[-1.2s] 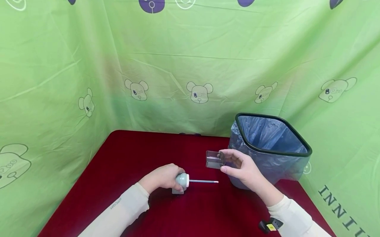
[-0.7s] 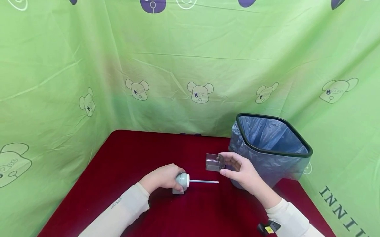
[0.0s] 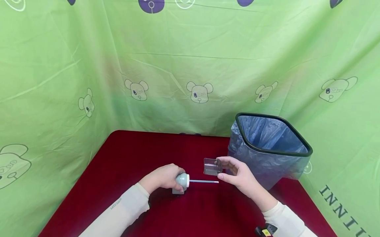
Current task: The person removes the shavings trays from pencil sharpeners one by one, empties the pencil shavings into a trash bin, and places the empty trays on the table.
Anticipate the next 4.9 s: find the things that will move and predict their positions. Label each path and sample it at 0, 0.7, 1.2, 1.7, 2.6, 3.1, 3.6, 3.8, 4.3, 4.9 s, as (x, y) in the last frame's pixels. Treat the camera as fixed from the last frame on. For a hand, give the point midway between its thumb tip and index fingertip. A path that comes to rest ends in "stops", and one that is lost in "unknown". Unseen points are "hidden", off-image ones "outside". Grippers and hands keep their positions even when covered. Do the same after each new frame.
clear plastic shavings tray: (212, 167) (210, 174) (209, 177) (209, 181) (207, 187) (207, 188) (206, 191) (206, 192) (206, 193) (205, 196)
right hand: (222, 169) (220, 175) (219, 179) (218, 183) (216, 188) (216, 190) (215, 192) (215, 193) (215, 195) (214, 197)

